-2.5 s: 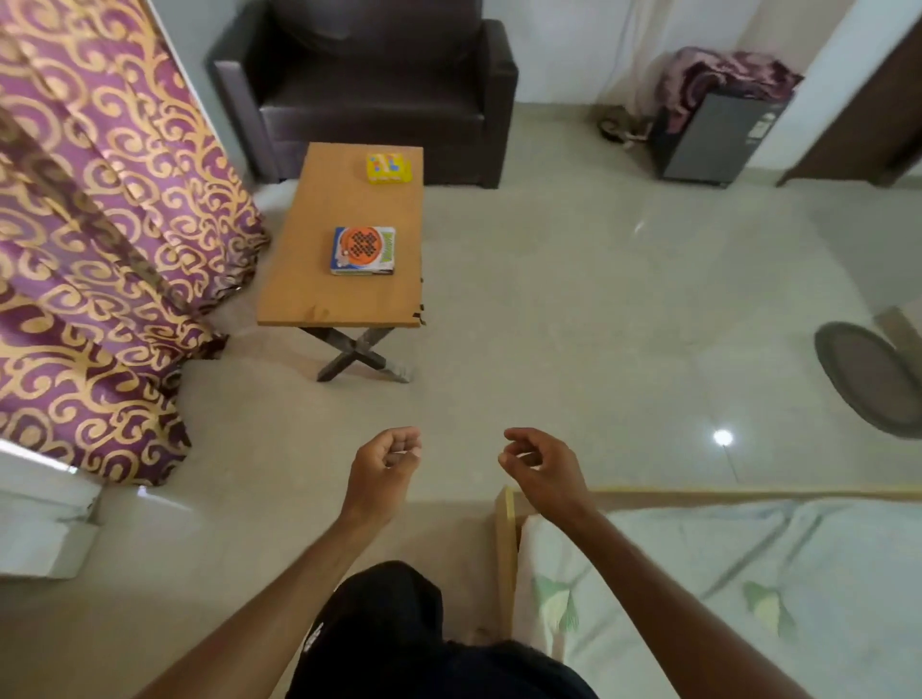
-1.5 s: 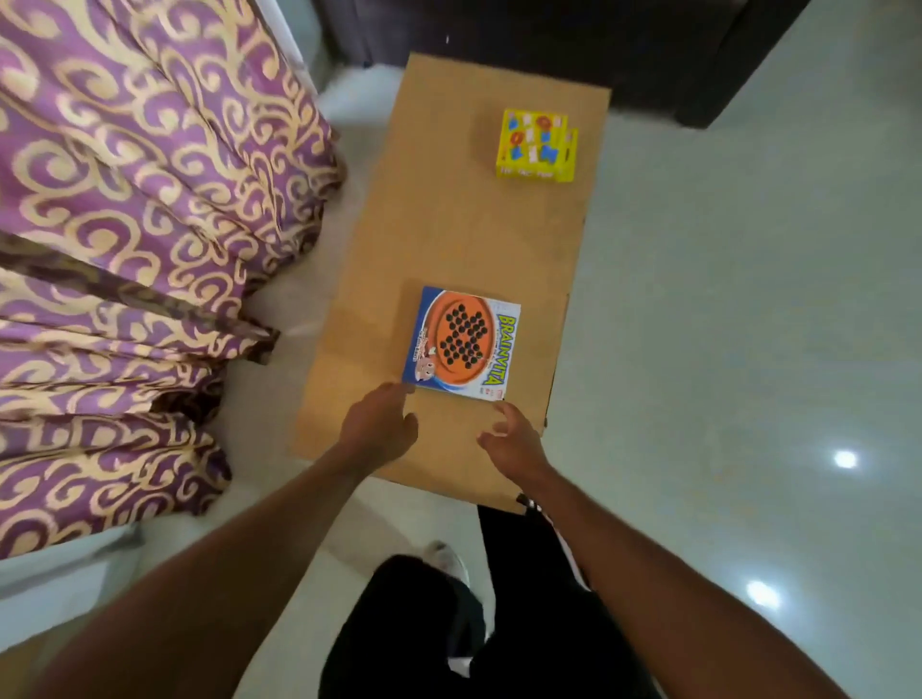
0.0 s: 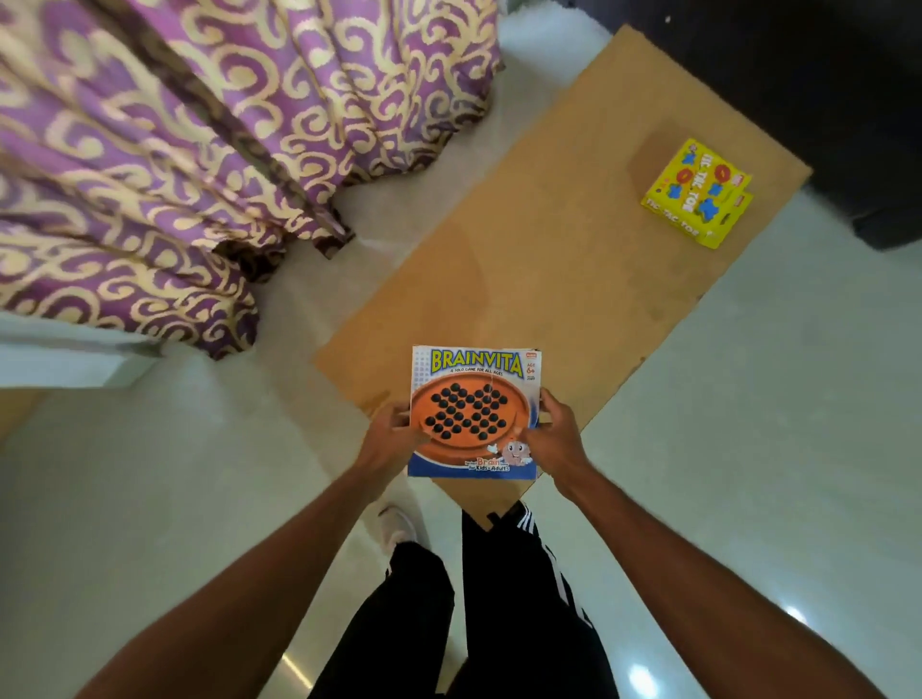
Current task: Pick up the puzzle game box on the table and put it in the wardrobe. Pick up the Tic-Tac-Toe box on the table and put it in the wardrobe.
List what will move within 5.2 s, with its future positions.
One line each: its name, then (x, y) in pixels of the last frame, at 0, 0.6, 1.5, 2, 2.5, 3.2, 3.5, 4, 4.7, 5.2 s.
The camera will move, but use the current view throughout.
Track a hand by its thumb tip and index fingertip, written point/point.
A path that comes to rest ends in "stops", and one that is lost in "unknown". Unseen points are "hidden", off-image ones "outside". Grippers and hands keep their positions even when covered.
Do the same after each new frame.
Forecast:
Brainvita puzzle game box: (474, 412) outside outside outside outside outside outside outside outside outside
left hand: (433, 439)/(423, 413) outside outside outside outside outside outside outside outside outside
right hand: (499, 429)/(513, 399) outside/(74, 636) outside outside outside outside outside outside outside outside

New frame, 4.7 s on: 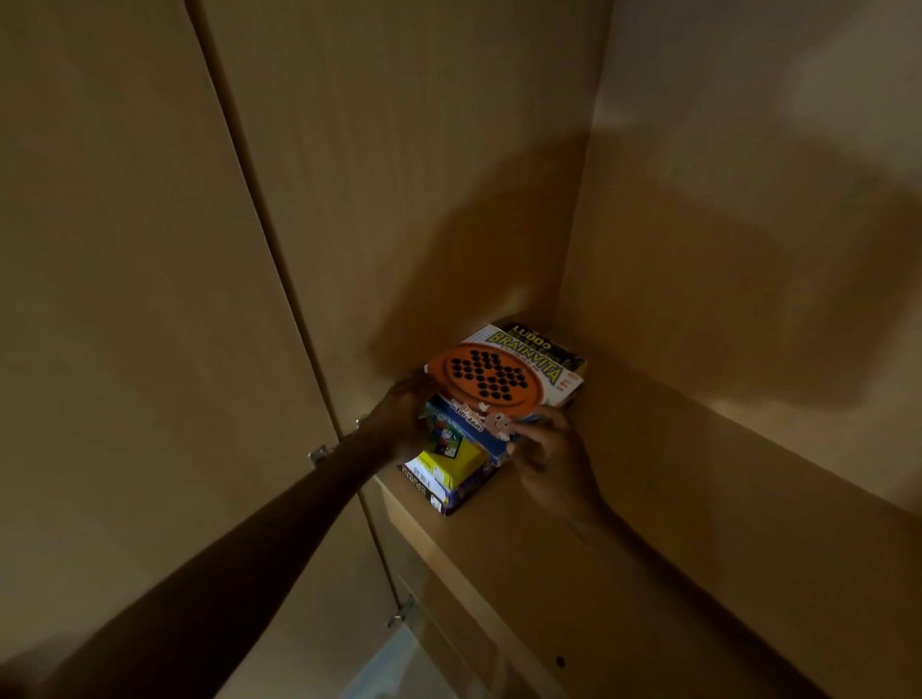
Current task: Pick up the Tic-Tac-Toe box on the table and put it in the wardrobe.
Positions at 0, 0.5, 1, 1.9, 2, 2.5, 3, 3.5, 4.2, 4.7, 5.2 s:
Brainvita puzzle game box: (500, 385) (487, 408) stops
left hand: (419, 417)/(448, 384) (337, 581)/(346, 557) outside unknown
right hand: (515, 447)/(508, 427) (436, 572)/(429, 545) outside unknown

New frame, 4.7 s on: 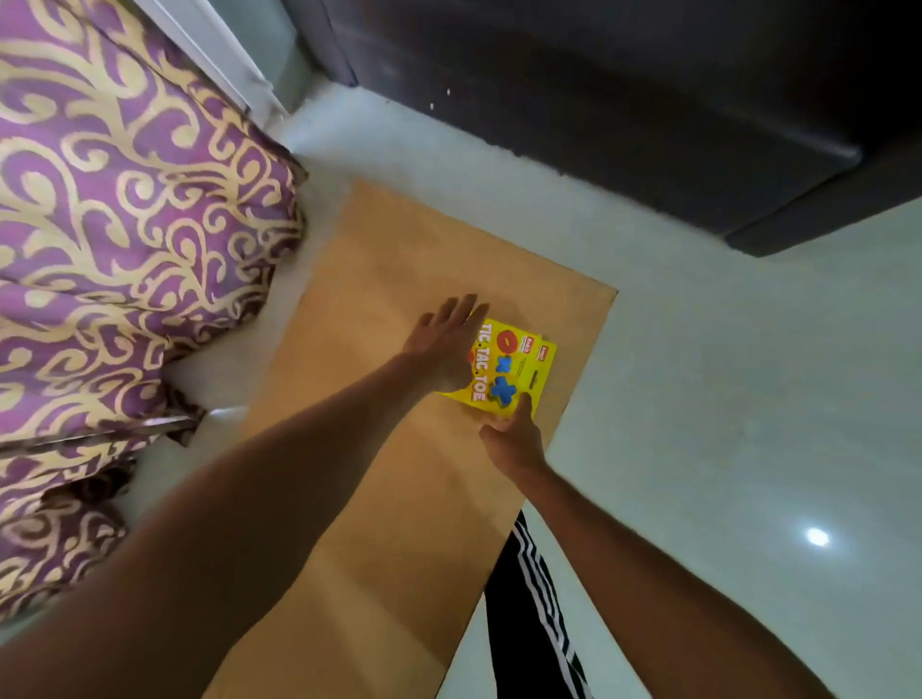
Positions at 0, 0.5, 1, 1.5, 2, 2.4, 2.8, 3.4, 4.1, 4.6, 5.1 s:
yellow Tic-Tac-Toe box: (497, 366) (485, 383) (363, 617) outside outside outside outside outside outside outside hidden
left hand: (462, 364)/(480, 302) (458, 421)/(457, 400) outside/(320, 664) outside outside outside outside outside outside outside unknown
right hand: (484, 430)/(520, 393) (505, 406)/(519, 380) (413, 630)/(402, 531) outside outside outside outside outside outside outside unknown

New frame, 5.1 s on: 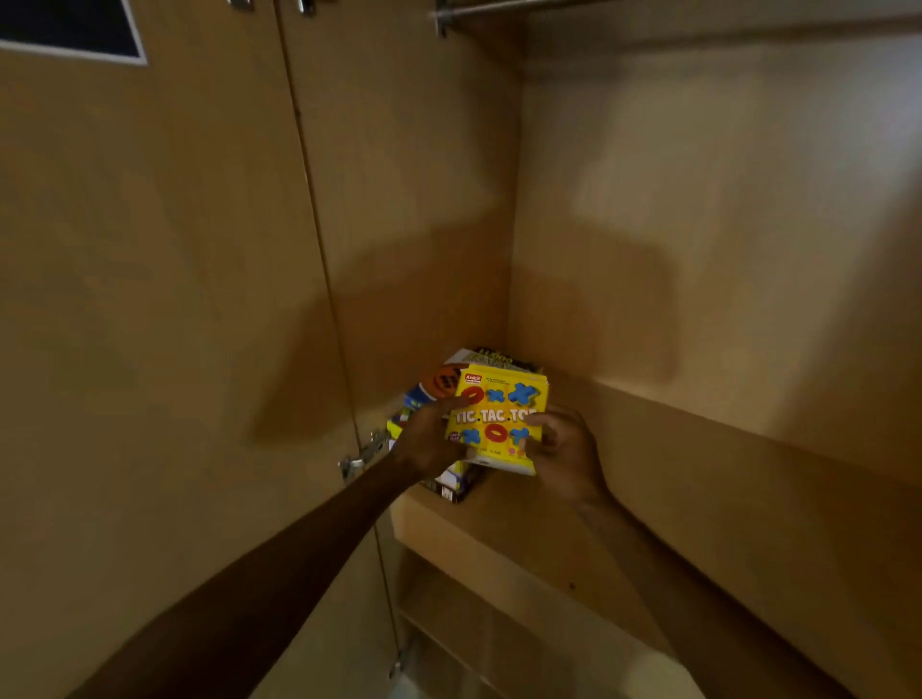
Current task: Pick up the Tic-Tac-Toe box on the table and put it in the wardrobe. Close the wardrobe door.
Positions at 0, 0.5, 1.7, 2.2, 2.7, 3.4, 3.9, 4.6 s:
yellow Tic-Tac-Toe box: (497, 417) (459, 382) stops
left hand: (471, 457)/(470, 403) (424, 419)/(434, 384) outside outside unknown
right hand: (520, 448)/(520, 425) (478, 406)/(475, 399) outside unknown

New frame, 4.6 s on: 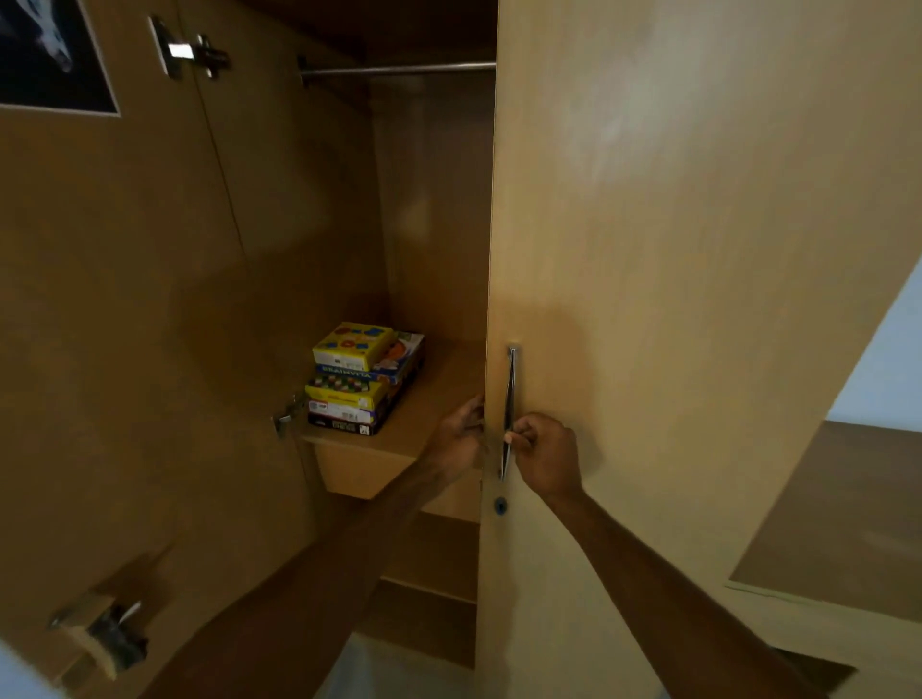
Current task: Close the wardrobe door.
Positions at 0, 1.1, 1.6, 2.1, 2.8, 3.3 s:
wooden wardrobe door with keyhole: (663, 317) (522, 444) (522, 444) (522, 444) (638, 307) (651, 279)
wooden wardrobe door with latch and poster: (130, 346) (130, 346) (10, 404) (173, 412) (357, 304) (359, 278)
left hand: (484, 446)/(496, 400) (167, 581)/(164, 550) outside (140, 552)/(144, 526) (431, 420)/(433, 417) (455, 385)/(466, 372)
right hand: (503, 434)/(511, 443) (278, 530)/(275, 517) (88, 562)/(89, 535) (203, 588)/(242, 522) (453, 428)/(500, 381) (482, 383)/(540, 331)

